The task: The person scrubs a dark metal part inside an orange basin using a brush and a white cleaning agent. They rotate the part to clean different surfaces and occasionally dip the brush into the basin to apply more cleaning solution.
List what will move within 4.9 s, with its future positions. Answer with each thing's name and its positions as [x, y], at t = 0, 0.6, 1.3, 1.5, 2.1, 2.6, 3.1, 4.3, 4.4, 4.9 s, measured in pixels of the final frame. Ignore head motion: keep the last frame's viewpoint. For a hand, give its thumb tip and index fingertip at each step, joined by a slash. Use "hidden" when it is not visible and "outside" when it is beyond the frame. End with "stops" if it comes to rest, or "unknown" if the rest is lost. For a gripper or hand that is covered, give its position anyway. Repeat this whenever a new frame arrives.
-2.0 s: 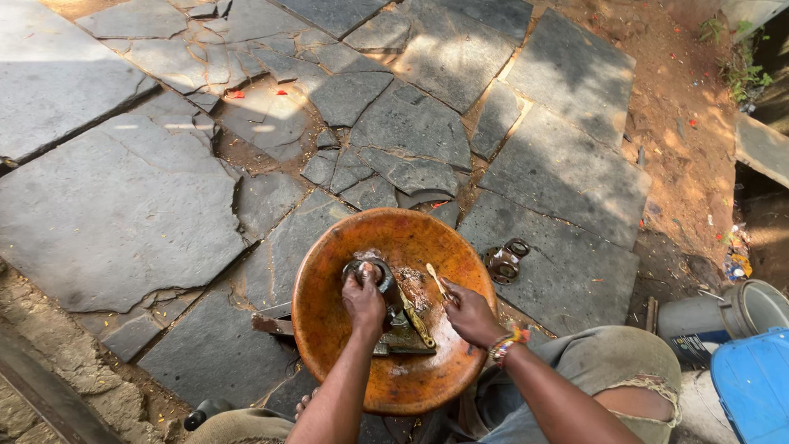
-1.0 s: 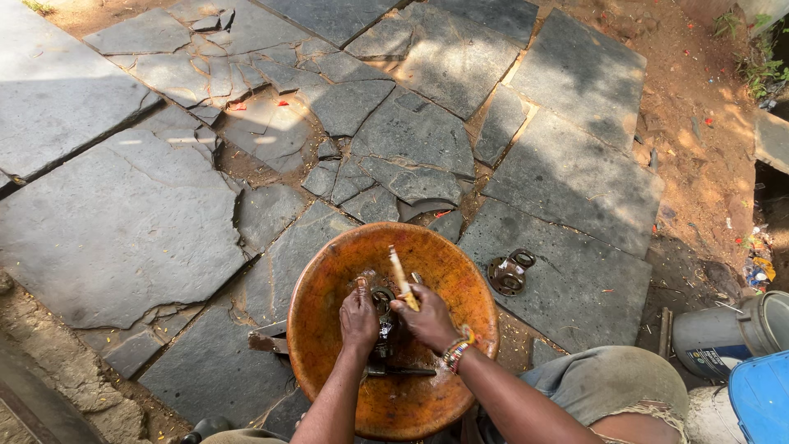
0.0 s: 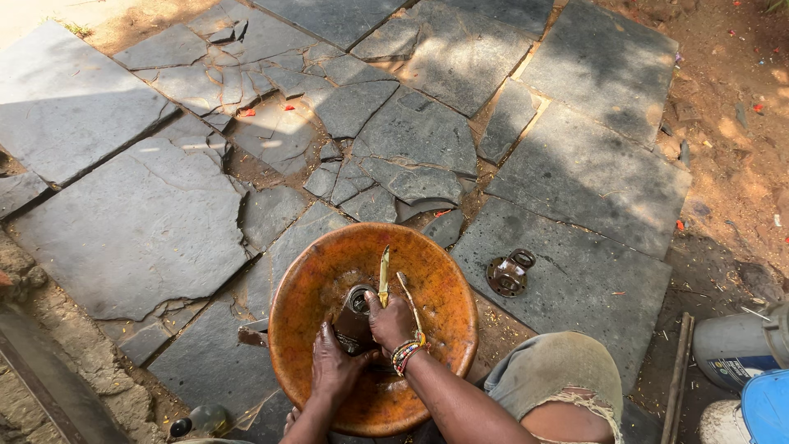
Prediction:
yellow-handled scraper blade: [383, 276] [369, 309] [349, 291] [356, 295] [329, 318] [331, 313] [317, 334] hidden hidden [344, 294]
left hand: [377, 356]/[325, 312] [371, 342]/[330, 301] [369, 345]/[336, 308] [368, 344]/[338, 308] [371, 344]/[335, 308] [373, 345]/[331, 314] [362, 335]/[330, 321] [377, 346]/[331, 315] stops
right hand: [367, 296]/[382, 311] [391, 330]/[383, 304] [379, 309]/[370, 287] [380, 314]/[379, 309] [373, 336]/[350, 316] [378, 329]/[353, 311] [369, 346]/[335, 334] [374, 345]/[338, 315] [379, 337]/[346, 310] [378, 314]/[354, 288]

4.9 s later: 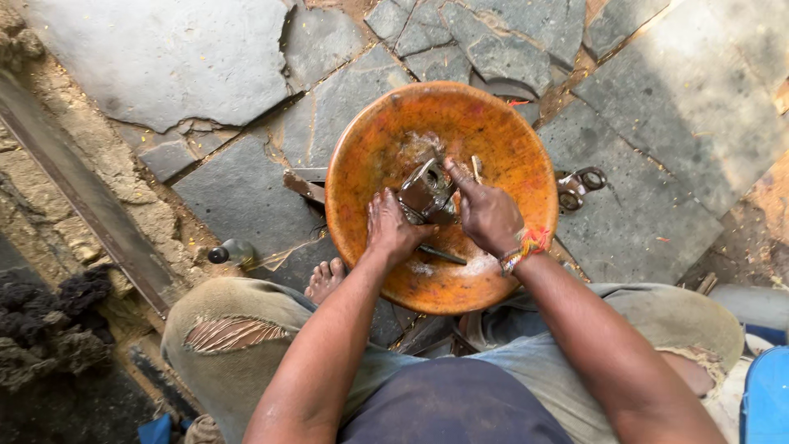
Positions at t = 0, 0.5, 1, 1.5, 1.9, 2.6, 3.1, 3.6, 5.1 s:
yellow-handled scraper blade: [446, 164] hidden hidden hidden [447, 170] [443, 169] [427, 187] [411, 204] [407, 198]
right hand: [463, 196]/[446, 160] [459, 191]/[441, 156] [449, 209]/[426, 177] [483, 199]/[471, 165] [476, 203]/[456, 174] [452, 205]/[448, 175] [469, 206]/[471, 221] [434, 239]/[420, 213] [437, 231]/[414, 200]

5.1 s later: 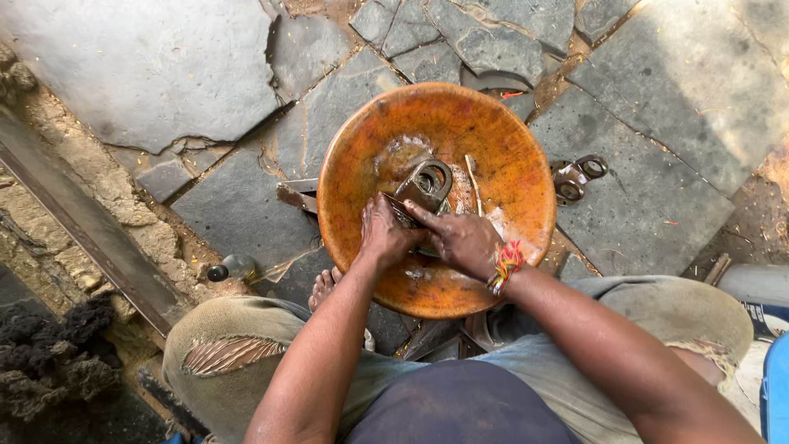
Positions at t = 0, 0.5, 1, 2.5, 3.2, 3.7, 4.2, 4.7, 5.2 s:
yellow-handled scraper blade: [398, 203] [408, 194] [417, 185] hidden hidden hidden hidden hidden [421, 168]
left hand: [434, 233]/[376, 187] [425, 229]/[373, 186] [426, 227]/[370, 184] [428, 226]/[392, 180] [426, 232]/[395, 166] [427, 233]/[396, 169] [426, 229]/[389, 165] [425, 230]/[392, 167] [422, 236]/[393, 172]
right hand: [432, 234]/[405, 205] [457, 218]/[449, 188] [442, 229]/[427, 205] [445, 201]/[431, 177] [468, 212]/[453, 185] [459, 220]/[441, 210] [448, 219]/[426, 186] [454, 214]/[434, 185] [443, 194]/[420, 160]

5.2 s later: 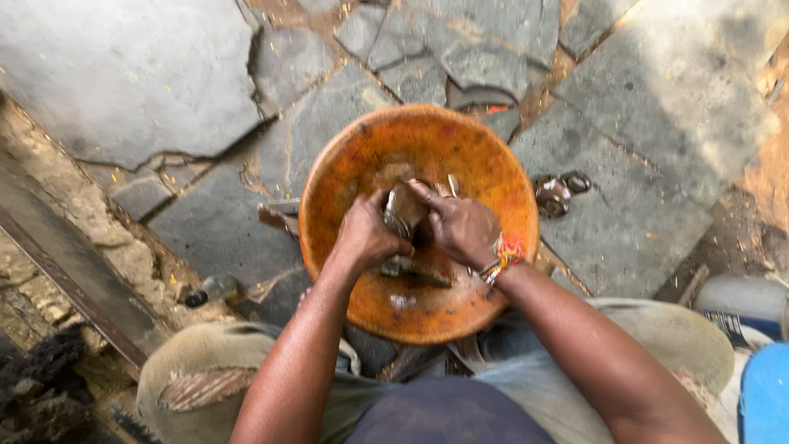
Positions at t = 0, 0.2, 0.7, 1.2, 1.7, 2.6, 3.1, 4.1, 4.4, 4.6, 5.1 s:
dark metal yoke part: [407, 210] [408, 210] [409, 221] [414, 215] [411, 211] [408, 200] [396, 195] [395, 216] stops
yellow-handled scraper blade: [408, 187] [406, 191] [402, 198] [398, 205] [412, 185] hidden hidden hidden [420, 180] [414, 185] [396, 202]
left hand: [410, 256]/[380, 189] [406, 255]/[386, 186] [408, 263]/[384, 196] [421, 252]/[369, 187] [422, 249]/[388, 201] [420, 236]/[383, 194] [416, 226]/[373, 185] [396, 208]/[379, 199] [395, 208]/[380, 200] [395, 209]/[379, 200] [371, 189]/[374, 200]
right hand: [431, 213]/[408, 179] [429, 226]/[403, 198] [433, 235]/[405, 204] [434, 238]/[411, 211] [434, 210]/[415, 180] [433, 227]/[422, 201] [428, 220]/[415, 196] [429, 204]/[418, 191] [429, 195]/[425, 180] [426, 216]/[413, 187] [416, 225]/[404, 209]

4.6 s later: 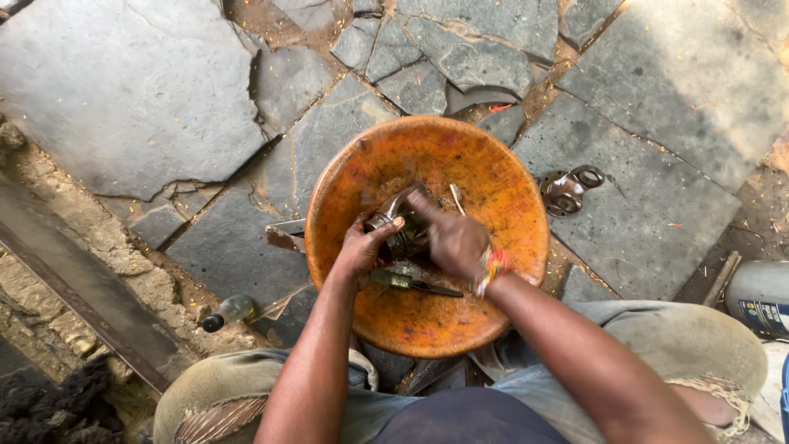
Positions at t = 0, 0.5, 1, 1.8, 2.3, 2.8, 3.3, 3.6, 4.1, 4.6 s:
dark metal yoke part: [398, 226] [401, 222] [402, 226] [399, 225] [402, 224] [408, 222] [410, 223] [413, 223] [424, 224] [408, 229]
yellow-handled scraper blade: [420, 193] [402, 213] hidden hidden [431, 230] hidden hidden hidden [415, 222] hidden
left hand: [401, 223]/[385, 213] [375, 203]/[381, 212] [369, 206]/[383, 215] [367, 209]/[380, 215] [366, 201]/[376, 206] [396, 207]/[375, 200] [395, 205]/[381, 210] [405, 210]/[396, 218] [384, 214]/[423, 218] [364, 230]/[416, 227]
right hand: [435, 224]/[419, 196] [425, 235]/[411, 221] [430, 232]/[403, 208] [424, 222]/[395, 200] [448, 250]/[442, 226] [445, 242]/[444, 237] [436, 271]/[428, 242] [445, 254]/[443, 249] [439, 265]/[416, 229] [447, 223]/[420, 201]

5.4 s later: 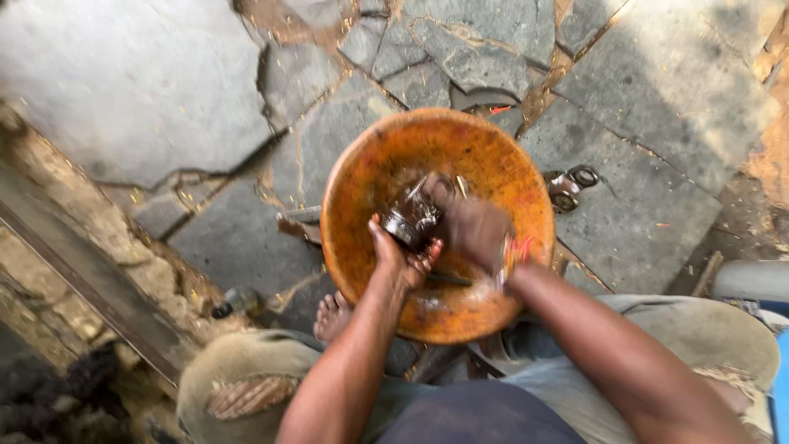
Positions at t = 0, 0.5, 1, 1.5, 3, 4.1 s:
yellow-handled scraper blade: hidden hidden [396, 222] [396, 227] hidden [429, 190]
left hand: [368, 224]/[422, 227] [373, 232]/[423, 224] [371, 232]/[419, 218] [379, 231]/[421, 219] [370, 231]/[423, 225] [387, 236]/[392, 255]
right hand: [442, 238]/[427, 222] [434, 238]/[409, 203] [429, 245]/[402, 222] [434, 246]/[405, 226] [451, 227]/[427, 204] [450, 217]/[434, 189]

